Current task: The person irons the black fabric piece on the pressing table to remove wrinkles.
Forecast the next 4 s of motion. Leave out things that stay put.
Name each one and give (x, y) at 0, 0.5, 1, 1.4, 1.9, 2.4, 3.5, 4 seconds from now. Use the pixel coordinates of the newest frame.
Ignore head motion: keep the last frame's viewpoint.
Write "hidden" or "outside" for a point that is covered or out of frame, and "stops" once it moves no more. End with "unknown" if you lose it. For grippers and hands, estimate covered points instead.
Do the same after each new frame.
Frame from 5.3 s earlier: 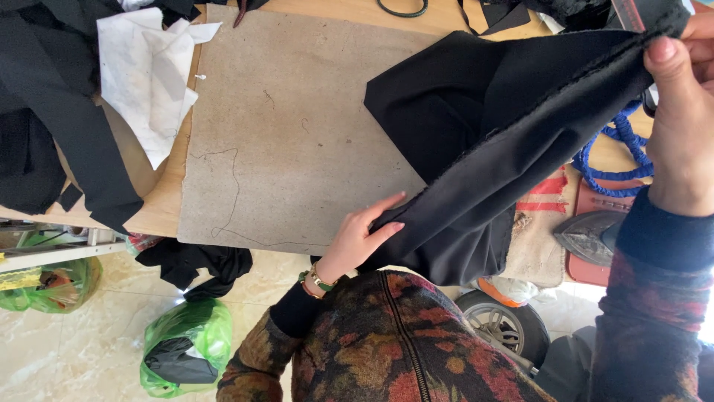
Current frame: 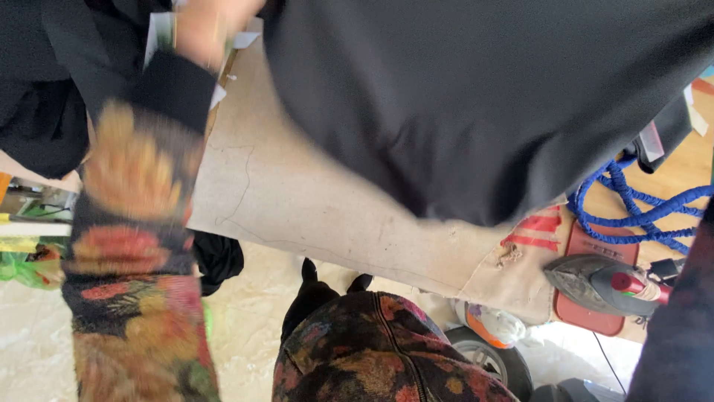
large black fabric piece: hidden hidden (382, 134) (374, 152) (374, 152) (378, 145) stops

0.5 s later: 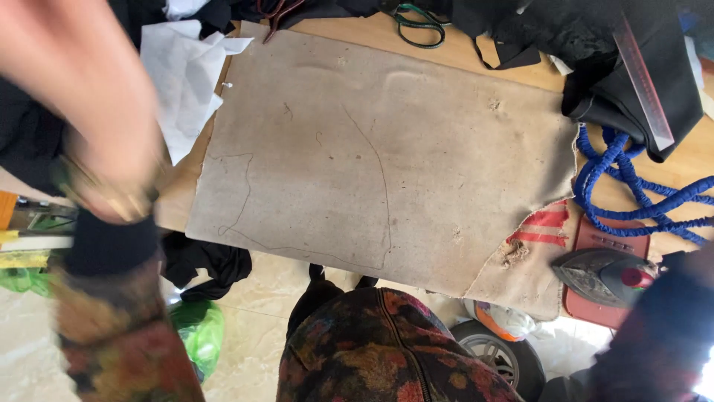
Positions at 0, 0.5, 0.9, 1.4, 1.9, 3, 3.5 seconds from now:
large black fabric piece: hidden (382, 121) (375, 140) (376, 140) (379, 133) stops

